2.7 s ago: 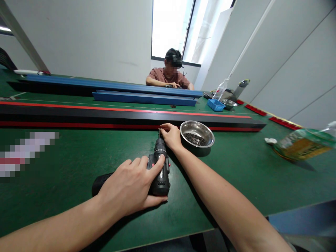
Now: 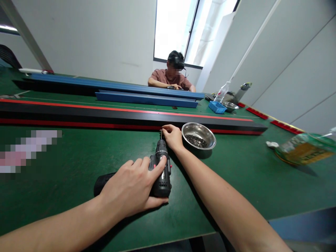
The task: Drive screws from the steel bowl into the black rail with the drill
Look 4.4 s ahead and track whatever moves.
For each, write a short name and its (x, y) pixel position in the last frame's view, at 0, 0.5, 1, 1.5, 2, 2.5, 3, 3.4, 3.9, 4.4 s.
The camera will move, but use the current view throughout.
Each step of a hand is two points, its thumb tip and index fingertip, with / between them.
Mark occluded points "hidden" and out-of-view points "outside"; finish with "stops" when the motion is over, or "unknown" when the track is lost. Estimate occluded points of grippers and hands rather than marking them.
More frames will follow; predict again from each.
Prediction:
right hand: (162, 129)/(161, 128) (163, 129)/(160, 127) (165, 130)/(160, 127) (162, 127)/(159, 129) (162, 128)/(158, 130) (163, 127)/(158, 129) (164, 127)/(159, 129) (167, 123)/(160, 127) stops

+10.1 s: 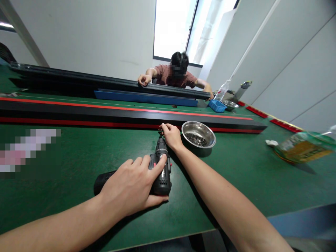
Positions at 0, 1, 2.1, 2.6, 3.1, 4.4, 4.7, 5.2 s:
black cordless drill: (162, 172) (162, 172) (162, 165) stops
left hand: (166, 196)/(165, 157) (167, 195)/(166, 157) (168, 190)/(166, 152) (168, 189)/(166, 153) (169, 190)/(167, 153) (166, 189)/(166, 152) stops
right hand: (162, 124)/(159, 129) (162, 124)/(158, 129) (165, 128)/(161, 127) (165, 125)/(163, 121) (199, 126)/(198, 135) (193, 126)/(193, 139) stops

